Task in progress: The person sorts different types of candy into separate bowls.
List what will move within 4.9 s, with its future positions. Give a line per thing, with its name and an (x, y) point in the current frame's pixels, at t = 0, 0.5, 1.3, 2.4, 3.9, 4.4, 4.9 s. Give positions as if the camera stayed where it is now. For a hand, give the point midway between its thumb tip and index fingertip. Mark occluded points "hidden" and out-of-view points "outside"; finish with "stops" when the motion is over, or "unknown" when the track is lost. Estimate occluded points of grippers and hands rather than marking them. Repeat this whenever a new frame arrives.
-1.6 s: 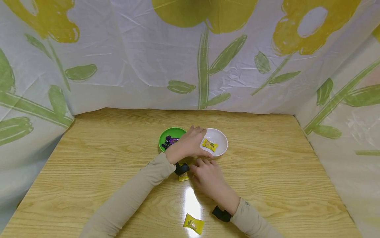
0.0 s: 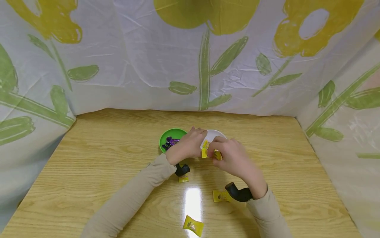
right hand: (208, 158) (208, 149) (204, 153) (202, 153) (182, 181) (180, 176) (179, 175)

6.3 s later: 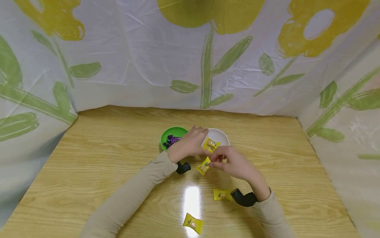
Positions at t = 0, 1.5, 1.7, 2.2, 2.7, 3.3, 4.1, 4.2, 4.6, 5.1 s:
yellow wrapped candy: (204, 166) (215, 147) (216, 147) (216, 147) (216, 147) (216, 147) hidden hidden hidden hidden
yellow wrapped candy: (223, 195) (223, 195) (223, 195) (223, 195) (222, 194) (222, 190) (220, 149) (218, 145) (211, 140) (210, 140)
right hand: (206, 165) (218, 146) (218, 152) (219, 186) (218, 193) (219, 189) (216, 150) (214, 146) (208, 139) (208, 141)

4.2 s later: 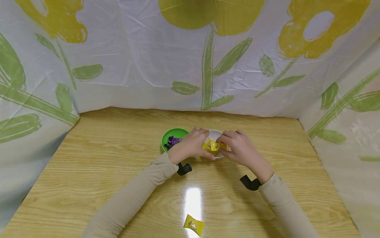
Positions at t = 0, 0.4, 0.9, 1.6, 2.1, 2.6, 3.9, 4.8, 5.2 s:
yellow wrapped candy: (218, 146) (212, 141) (211, 141) (213, 144) (214, 144) (214, 144) (214, 144) (214, 144) hidden
yellow wrapped candy: (194, 225) (194, 225) (194, 225) (194, 225) (194, 225) (194, 225) (194, 226) (206, 187) (214, 155)
right hand: (214, 147) (209, 141) (209, 142) (213, 144) (206, 168) (193, 211) (189, 224) (200, 185) (207, 155)

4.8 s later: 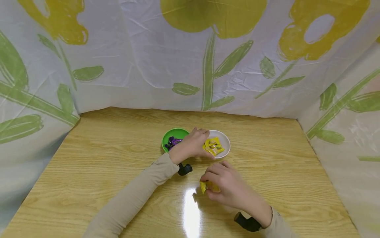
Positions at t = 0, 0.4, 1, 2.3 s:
yellow wrapped candy: (207, 187) (215, 155) (211, 143) (210, 145)
right hand: (201, 185) (208, 155) (207, 143) (206, 148)

